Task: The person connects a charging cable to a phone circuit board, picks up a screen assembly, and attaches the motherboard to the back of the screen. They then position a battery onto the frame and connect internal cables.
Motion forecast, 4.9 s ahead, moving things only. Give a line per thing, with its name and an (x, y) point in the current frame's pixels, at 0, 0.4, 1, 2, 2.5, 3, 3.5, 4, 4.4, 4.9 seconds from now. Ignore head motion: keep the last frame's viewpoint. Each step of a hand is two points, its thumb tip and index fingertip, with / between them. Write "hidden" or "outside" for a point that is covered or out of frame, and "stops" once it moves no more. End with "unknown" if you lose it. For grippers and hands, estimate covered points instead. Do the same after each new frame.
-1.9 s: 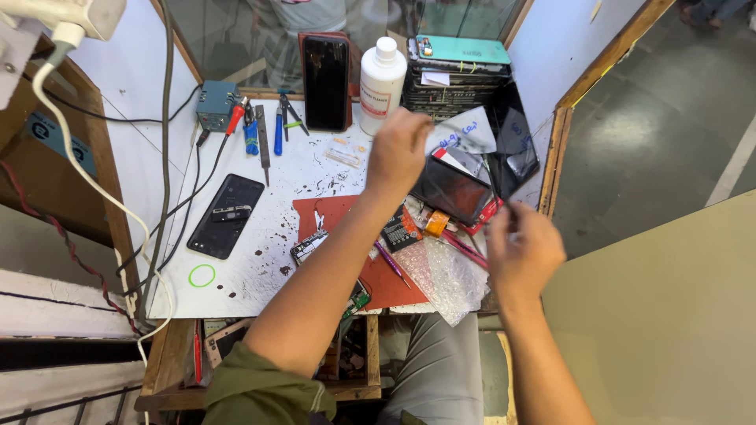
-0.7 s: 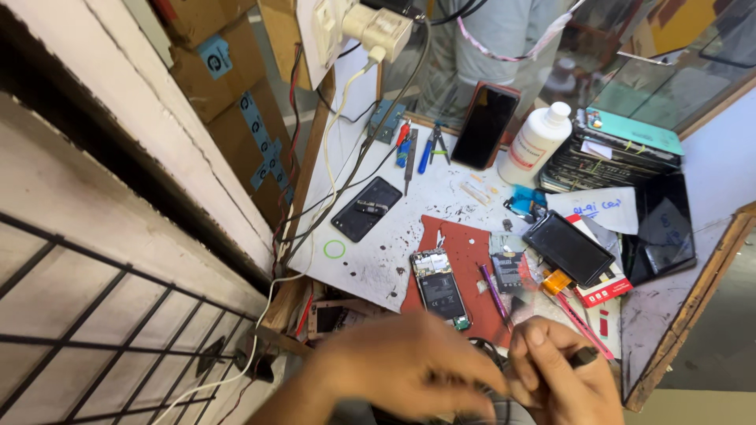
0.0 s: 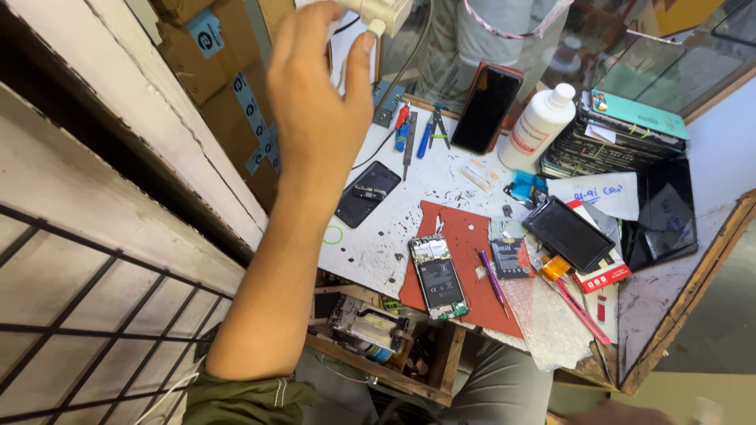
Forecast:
opened black smartphone with exposed circuit board and battery: (438, 277) (438, 277) (438, 277) (438, 277) (438, 277) (438, 277) (438, 277) (449, 286) stops
black braided charging cable: (440, 345) (413, 352) (417, 344) (385, 251) (388, 226) (384, 254) (338, 263) (339, 264) (343, 262) (350, 261)
white charging cable: (341, 71) (355, 48) (281, 284) stops
left hand: (364, 32)/(342, 6) (378, 28)/(366, 25) (396, 326)/(389, 323) (354, 42)/(348, 38) (375, 44)/(365, 41) (483, 263)/(480, 259) (446, 311)/(448, 330) (455, 327)/(454, 336) stops
right hand: (576, 358)/(532, 380) (576, 323)/(531, 364) (555, 299)/(520, 341) outside (432, 1)/(411, 1) (617, 320)/(547, 310) (472, 328)/(460, 337) (475, 327)/(470, 338) (470, 330)/(467, 341) (477, 350)/(468, 342)

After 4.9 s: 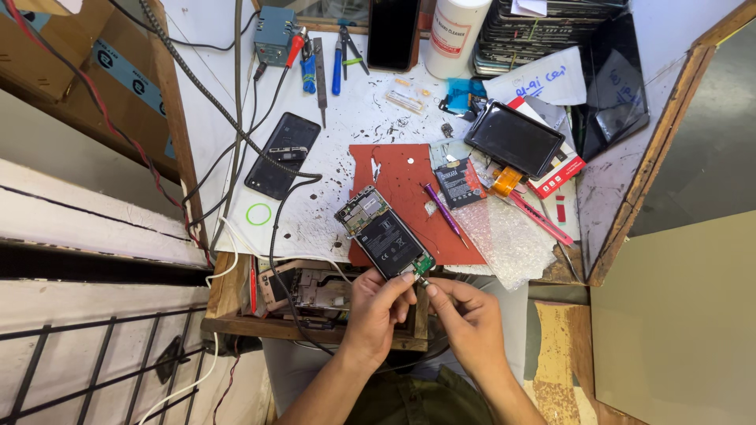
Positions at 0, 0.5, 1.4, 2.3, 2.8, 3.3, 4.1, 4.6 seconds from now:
opened black smartphone with exposed circuit board and battery: (384, 234) (391, 235) (382, 246) (455, 224) (447, 227) (435, 229) (404, 245) (386, 255)
black braided charging cable: (273, 236) (273, 236) (266, 239) (288, 249) (287, 236) (287, 240) (296, 241) (295, 242)
left hand: (407, 274)/(408, 282) (416, 278)/(418, 286) (426, 285)/(427, 297) (401, 289)/(403, 272) (357, 249)/(357, 238) (357, 249)/(356, 239) (421, 276)/(349, 206) (378, 225)/(365, 216)
right hand: (431, 291)/(423, 284) (437, 292)/(426, 292) (429, 301)/(434, 280) (467, 277)/(470, 266) (455, 280)/(454, 279) (447, 284)/(447, 283) (432, 299)/(430, 295) (422, 309)/(420, 301)

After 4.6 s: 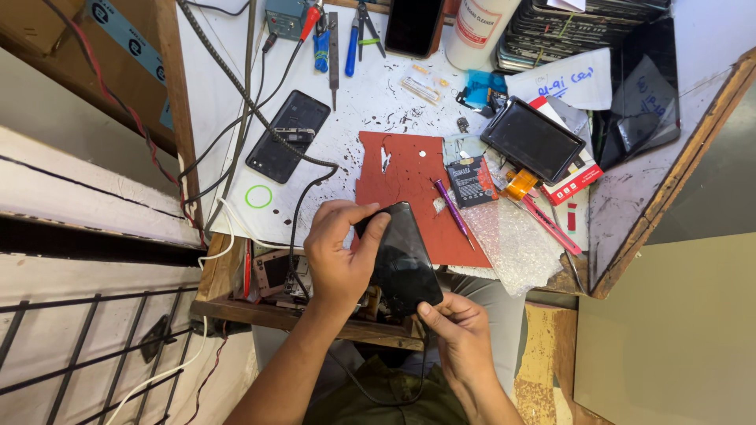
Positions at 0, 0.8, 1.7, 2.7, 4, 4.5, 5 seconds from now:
opened black smartphone with exposed circuit board and battery: (399, 257) (408, 256) (419, 246) (420, 248) (424, 250) (424, 253) (420, 256)
left hand: (385, 219)/(372, 208) (350, 191)/(360, 215) (345, 197)/(343, 225) (346, 195)/(343, 221) stops
right hand: (421, 307)/(420, 298) (429, 306)/(428, 302) (433, 297)/(433, 300) (435, 298)/(436, 299) (439, 301)/(439, 301) (439, 303)/(437, 300) (438, 309)/(437, 306)

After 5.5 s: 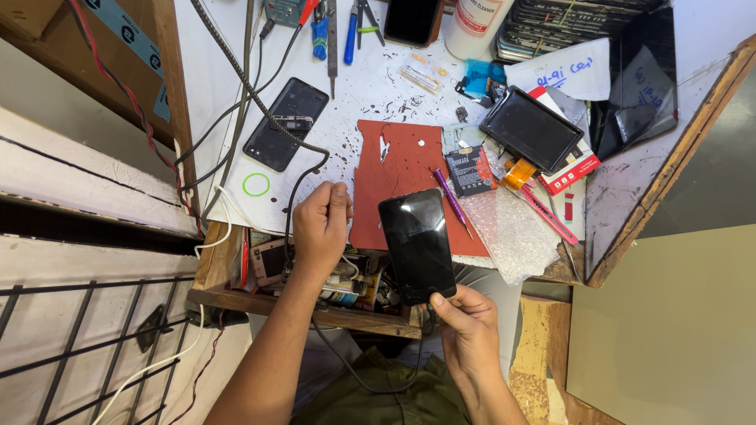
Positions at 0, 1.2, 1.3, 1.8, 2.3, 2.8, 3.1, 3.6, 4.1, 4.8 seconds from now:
opened black smartphone with exposed circuit board and battery: (417, 246) (421, 246) (418, 241) (412, 231) (420, 232) (411, 237) (407, 243) (403, 247) stops
black braided charging cable: (289, 213) (293, 211) (295, 192) (296, 169) (290, 190) (283, 198) (318, 193) (313, 189) stops
left hand: (343, 185)/(347, 207) (345, 186)/(348, 206) (343, 186)/(346, 205) (345, 169)/(349, 192) (341, 173)/(340, 198) (348, 189)/(367, 185) (379, 244)/(364, 190) (390, 260)/(364, 195) (386, 251)/(343, 196) (394, 251)/(351, 198)
right hand: (434, 298)/(434, 293) (439, 299)/(439, 294) (437, 299)/(441, 299) (434, 279)/(430, 276) (435, 284)/(436, 285) (438, 282)/(444, 270) (454, 282)/(452, 273) (453, 289)/(451, 277) (448, 293)/(445, 279) (445, 294)/(444, 282)

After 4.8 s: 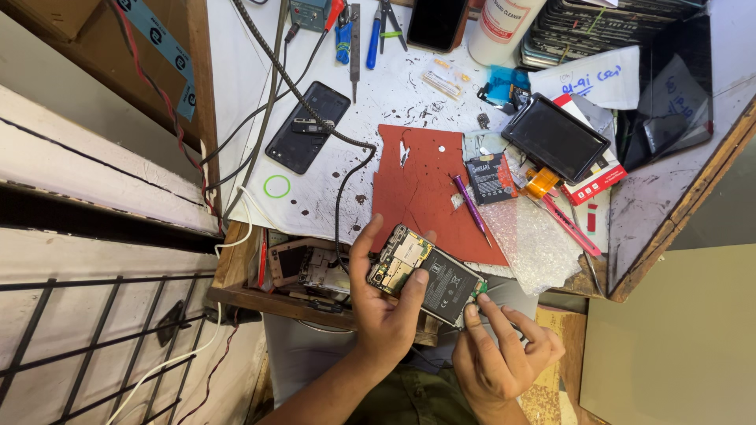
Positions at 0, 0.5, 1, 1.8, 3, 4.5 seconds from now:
opened black smartphone with exposed circuit board and battery: (425, 275) (422, 273) (435, 272) (456, 233) (457, 230) (453, 235)
black braided charging cable: (338, 208) (332, 207) (334, 202) (309, 209) stops
left hand: (421, 276)/(378, 221) (411, 269)/(390, 224) (375, 281)/(393, 219) (361, 203)/(374, 206) stops
right hand: (470, 318)/(470, 307) (464, 319)/(463, 308) (473, 313)/(475, 304) (462, 279)/(462, 278) stops

